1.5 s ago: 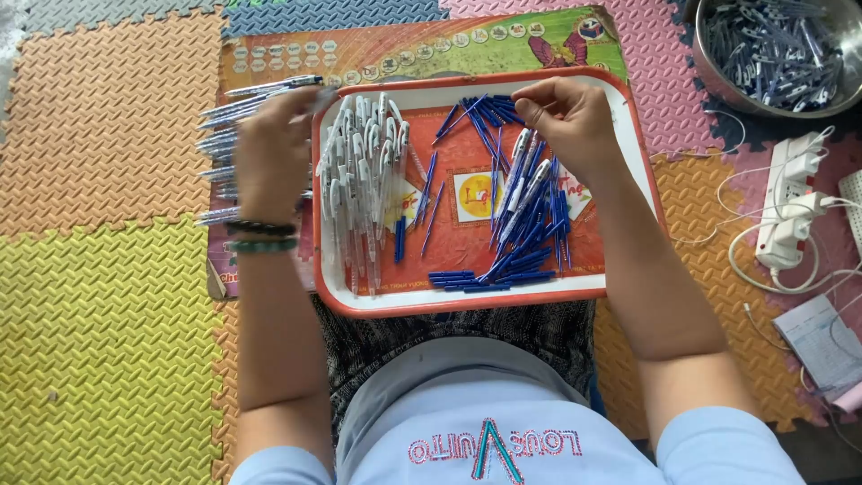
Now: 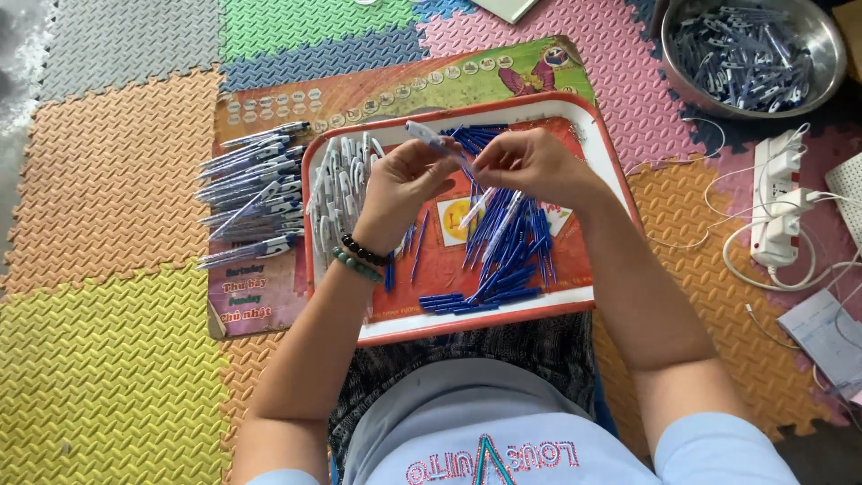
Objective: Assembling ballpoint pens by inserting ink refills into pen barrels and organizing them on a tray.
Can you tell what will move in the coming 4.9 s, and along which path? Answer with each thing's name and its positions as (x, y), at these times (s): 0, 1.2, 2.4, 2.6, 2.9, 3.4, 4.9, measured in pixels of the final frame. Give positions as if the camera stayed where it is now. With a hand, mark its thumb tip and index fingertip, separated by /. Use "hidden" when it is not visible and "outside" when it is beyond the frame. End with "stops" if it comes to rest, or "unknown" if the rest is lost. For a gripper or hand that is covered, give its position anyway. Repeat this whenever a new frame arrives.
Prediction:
clear pen barrel with white clip: (442, 148) (458, 187) (467, 177) (463, 173) (463, 179) (452, 173) (449, 180)
left hand: (454, 161)/(452, 141) (458, 178)/(466, 168) (470, 198)/(474, 183) (464, 199)/(466, 181) (462, 200)/(466, 187) (446, 186)/(450, 171) (439, 185)/(447, 178)
right hand: (469, 184)/(470, 173) (453, 157)/(454, 152) (469, 139)/(464, 151) (492, 121)/(463, 132) (474, 140)/(476, 148) (486, 148)/(484, 142) (492, 175)/(489, 170)

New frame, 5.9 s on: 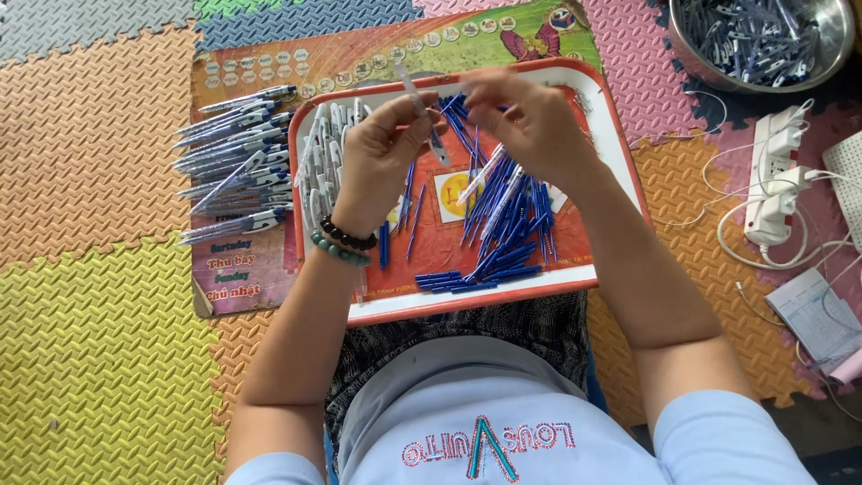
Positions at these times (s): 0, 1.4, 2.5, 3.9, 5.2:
clear pen barrel with white clip: (422, 115) (436, 18) (458, 81) hidden hidden
clear pen barrel with white clip: (481, 175) (481, 175) (481, 175) (410, 157) (442, 166)
left hand: (428, 127)/(434, 99) (372, 106)/(357, 73) (398, 101)/(402, 99) (423, 161)/(419, 139) (448, 182)/(443, 143)
right hand: (469, 112)/(463, 97) (488, 23)/(481, 20) (511, 69)/(509, 56) (581, 200)/(573, 185) (448, 124)/(441, 117)

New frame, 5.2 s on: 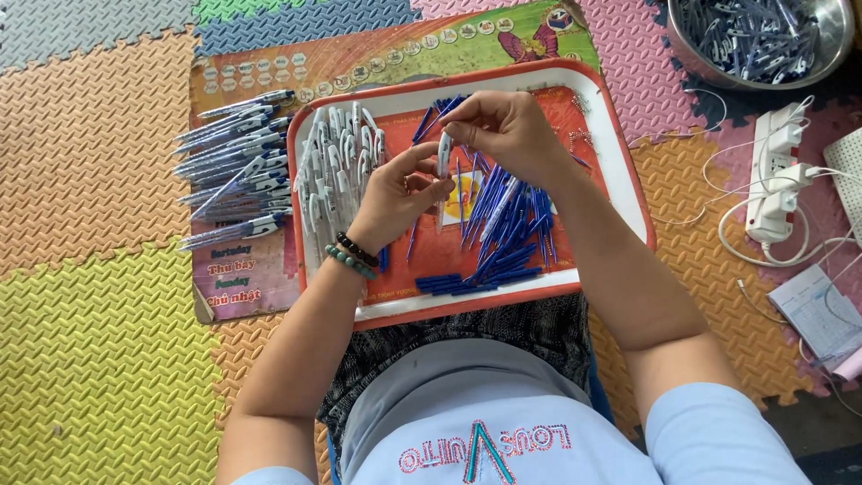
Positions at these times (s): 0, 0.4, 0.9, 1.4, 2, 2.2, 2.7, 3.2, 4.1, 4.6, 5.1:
clear pen barrel with white clip: (443, 172) (437, 171) (426, 168) (429, 172) (439, 177) (441, 177) (447, 176) (439, 169) (435, 169) stops
thin blue ink refill: hidden hidden hidden hidden (491, 87) (487, 87) (477, 101) hidden hidden hidden hidden
left hand: (449, 188)/(443, 148) (445, 181)/(443, 144) (433, 172)/(420, 128) (437, 175)/(423, 133) (445, 187)/(442, 148) (447, 191)/(447, 150) (450, 193)/(450, 150) (445, 184)/(443, 142) (441, 178)/(438, 137) (440, 176)/(436, 137) (434, 169)/(426, 134)
right hand: (448, 131)/(441, 123) (482, 118)/(477, 108) (471, 135)/(484, 140) (476, 142)/(478, 146) (499, 67)/(512, 38) (502, 62)/(515, 38) (481, 83)/(488, 60) (454, 126)/(440, 118) (517, 80)/(514, 69) (545, 113)/(549, 113) (500, 123)/(504, 119)

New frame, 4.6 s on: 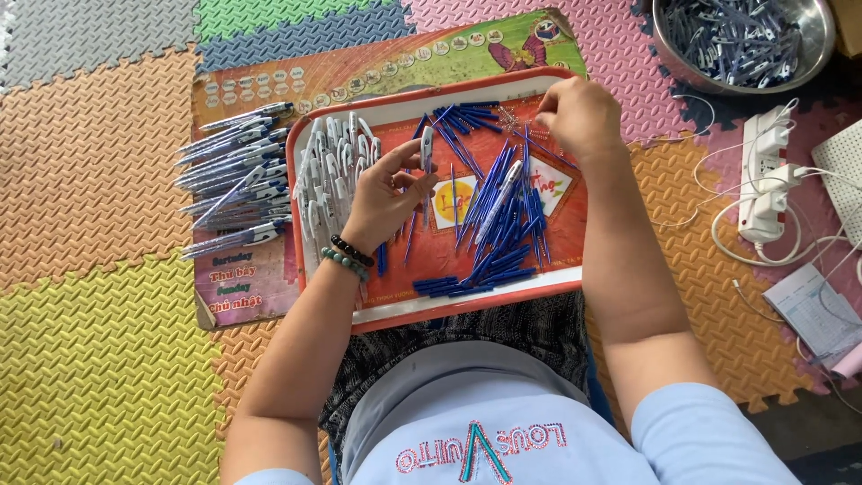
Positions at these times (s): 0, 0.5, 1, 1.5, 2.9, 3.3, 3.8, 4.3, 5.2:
clear pen barrel with white clip: (426, 172) (421, 172) (412, 167) (412, 164) (406, 161) (410, 163) (432, 174) stops
short blue pen plunger: hidden hidden hidden (425, 159) (422, 158) (429, 147) (464, 107) (464, 112) (451, 127)
left hand: (433, 180)/(428, 143) (427, 173)/(419, 140) (421, 164)/(410, 136) (421, 166)/(406, 137) (418, 161)/(408, 143) (420, 163)/(412, 146) (439, 186)/(439, 160) stops
right hand: (535, 118)/(538, 119) (492, 129)/(496, 126) (463, 138)/(447, 119) (428, 169)/(429, 162) (431, 147)/(427, 144) (439, 132)/(438, 126) (464, 103)/(468, 88) (466, 103)/(471, 91) (449, 130)/(445, 117)

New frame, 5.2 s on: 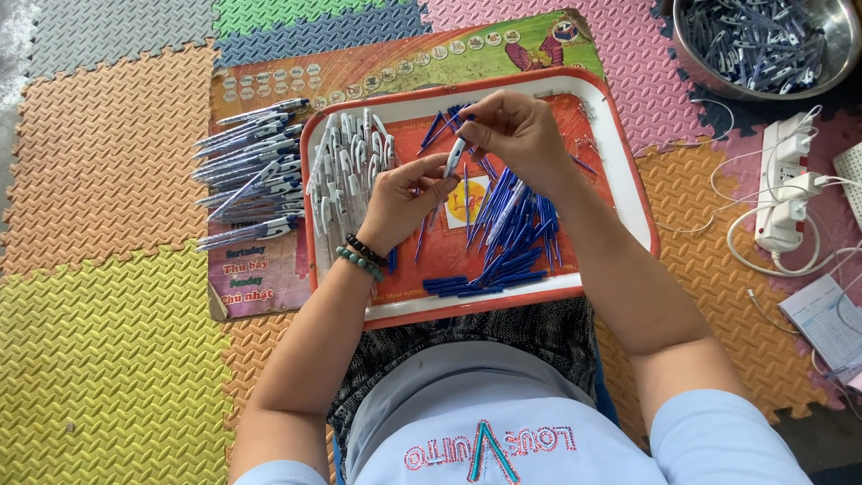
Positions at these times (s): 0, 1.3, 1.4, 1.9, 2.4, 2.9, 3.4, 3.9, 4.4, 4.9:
clear pen barrel with white clip: (447, 172) (426, 159) (416, 157) hidden hidden hidden hidden hidden hidden hidden
clear pen barrel with white clip: (508, 212) (508, 212) (508, 212) (508, 212) (508, 212) (507, 196) (460, 151) (448, 160) (460, 171) (464, 172)
short blue pen plunger: (467, 127) (438, 116) (425, 109) hidden hidden hidden hidden hidden hidden hidden
small metal spring: hidden hidden hidden hidden hidden hidden hidden hidden (496, 112) (478, 130)
left hand: (453, 184)/(455, 161) (433, 162)/(430, 135) (423, 158)/(418, 130) (244, 149)/(251, 136) (303, 141)/(307, 122) (501, 208)/(494, 209) (455, 180)/(461, 162) (453, 191)/(447, 145) (463, 190)/(465, 168) (467, 192)/(470, 171)
right hand: (465, 129)/(461, 116) (468, 120)/(465, 123) (467, 140)/(465, 135) (479, 149)/(477, 142) (522, 125)/(523, 120) (553, 133)/(558, 132) (550, 139)/(546, 136) (546, 146)/(538, 142) (495, 111)/(500, 98) (476, 123)/(482, 114)

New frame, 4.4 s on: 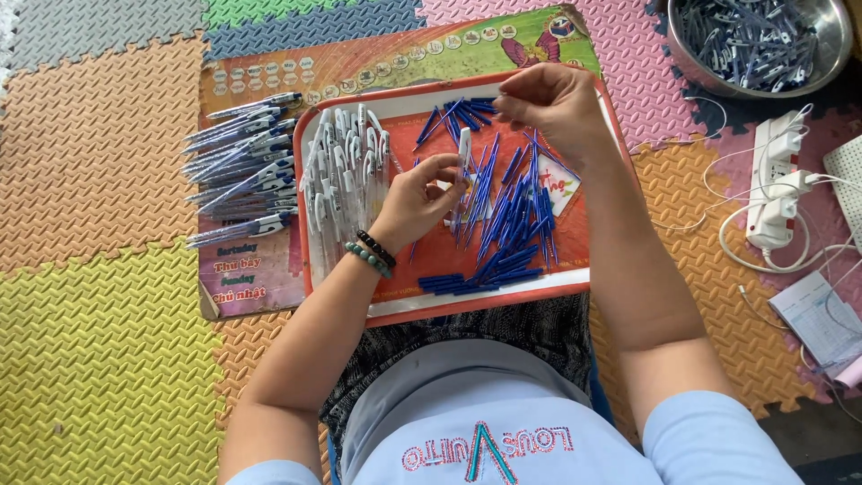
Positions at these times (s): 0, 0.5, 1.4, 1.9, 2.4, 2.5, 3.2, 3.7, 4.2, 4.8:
thin blue ink refill: hidden hidden (524, 161) (530, 80) (513, 90) (503, 100) hidden hidden hidden hidden
short blue pen plunger: (512, 166) (512, 166) (512, 166) (512, 166) (512, 166) (512, 166) (512, 166) (512, 166) (513, 164) (490, 101)
small metal spring: (496, 108) (478, 127) hidden hidden hidden hidden hidden hidden hidden hidden
left hand: (462, 188)/(464, 165) (466, 190)/(469, 168) (454, 177)/(459, 146) (461, 184)/(468, 151) (464, 192)/(474, 158) (464, 192)/(473, 156) (462, 187)/(469, 149) (458, 179)/(460, 140) (456, 177)/(452, 134) (462, 190)/(469, 153)
right hand: (495, 107)/(500, 94) (476, 120)/(482, 110) (521, 139)/(530, 136) (547, 56)/(551, 46) (527, 64)/(538, 50) (513, 76)/(522, 62) (478, 116)/(477, 119) (491, 127)/(487, 119) (511, 173)/(510, 166) (484, 104)/(494, 78)

